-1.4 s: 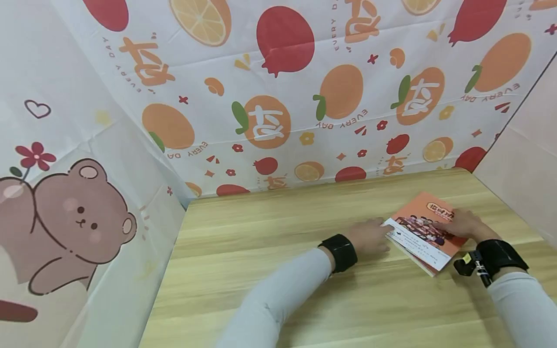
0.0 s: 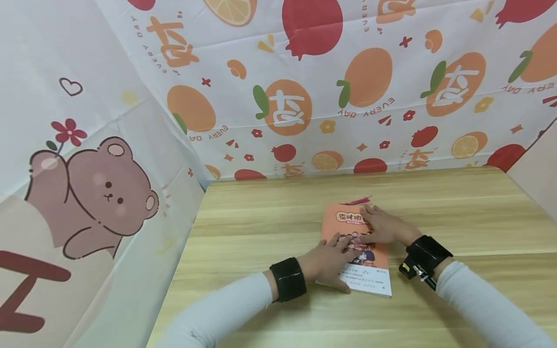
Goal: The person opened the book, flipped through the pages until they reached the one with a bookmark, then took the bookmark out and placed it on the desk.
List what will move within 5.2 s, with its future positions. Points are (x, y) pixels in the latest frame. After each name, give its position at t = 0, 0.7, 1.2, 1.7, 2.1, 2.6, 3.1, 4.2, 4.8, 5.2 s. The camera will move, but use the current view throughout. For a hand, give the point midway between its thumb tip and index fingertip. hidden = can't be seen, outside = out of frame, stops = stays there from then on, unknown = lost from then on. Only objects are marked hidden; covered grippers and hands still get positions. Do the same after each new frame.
orange paperback book: (356, 247) (331, 265) (329, 264) (328, 263) (329, 262) (316, 263) (300, 261) stops
left hand: (344, 273) (321, 295) (320, 294) (324, 295) (317, 270) (266, 272) (260, 279) (293, 286) (294, 277) (270, 260)
right hand: (345, 224) (321, 251) (334, 297) (335, 301) (316, 275) (321, 286) (324, 296) (332, 280) (314, 257) (320, 261)

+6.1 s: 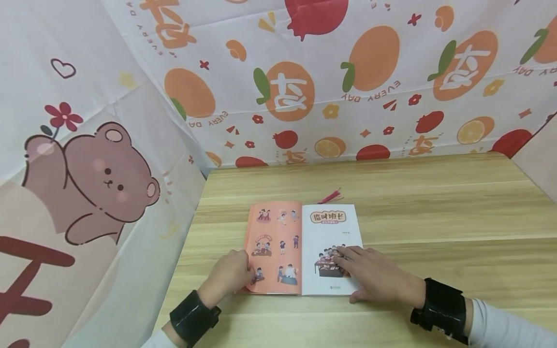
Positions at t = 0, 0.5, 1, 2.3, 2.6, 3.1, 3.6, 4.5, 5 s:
left hand: (235, 276) (240, 263) (274, 264) (297, 278) (298, 260) (264, 249) (230, 277) (272, 270) (274, 278)
right hand: (326, 280) (327, 278) (327, 278) (310, 236) (308, 239) (313, 243) (320, 275) (324, 280) (325, 279)

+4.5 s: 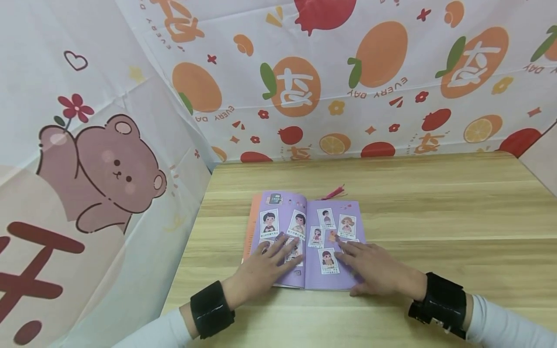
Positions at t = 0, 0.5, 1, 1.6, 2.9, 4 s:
left hand: (276, 264) (278, 271) (281, 273) (285, 255) (304, 262) (235, 269)
right hand: (327, 275) (328, 274) (328, 273) (329, 273) (304, 252) (330, 275)

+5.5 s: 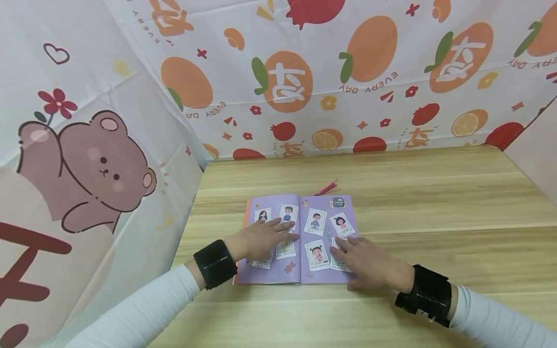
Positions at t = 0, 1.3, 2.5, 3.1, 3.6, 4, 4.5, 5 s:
left hand: (269, 243) (273, 245) (307, 265) (290, 247) (247, 247) (238, 264) (271, 254) (279, 262)
right hand: (324, 270) (322, 265) (322, 252) (316, 238) (324, 264) (329, 270) stops

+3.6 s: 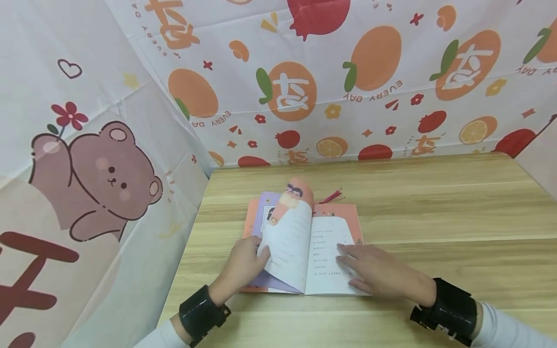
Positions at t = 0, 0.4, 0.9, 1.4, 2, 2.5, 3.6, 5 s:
left hand: (251, 256) (242, 272) (275, 263) (283, 271) (299, 274) (299, 259) (236, 276) (294, 276)
right hand: (328, 274) (334, 280) (334, 281) (335, 279) (328, 268) (309, 251) (325, 281) (337, 266)

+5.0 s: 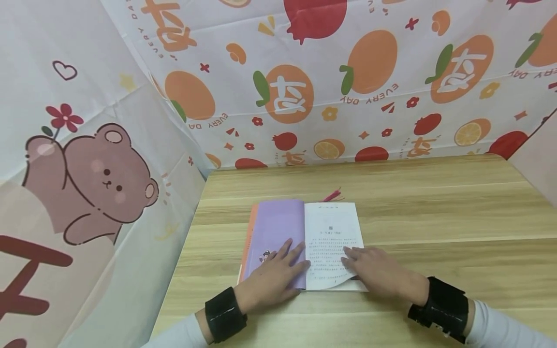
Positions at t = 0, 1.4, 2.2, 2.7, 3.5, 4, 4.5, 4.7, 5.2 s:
left hand: (292, 279) (285, 234) (250, 258) (283, 260) (297, 270) (304, 265) (265, 251) (250, 268) (259, 245)
right hand: (335, 268) (317, 243) (326, 274) (328, 272) (332, 265) (315, 245) (326, 256) (326, 266) (327, 273)

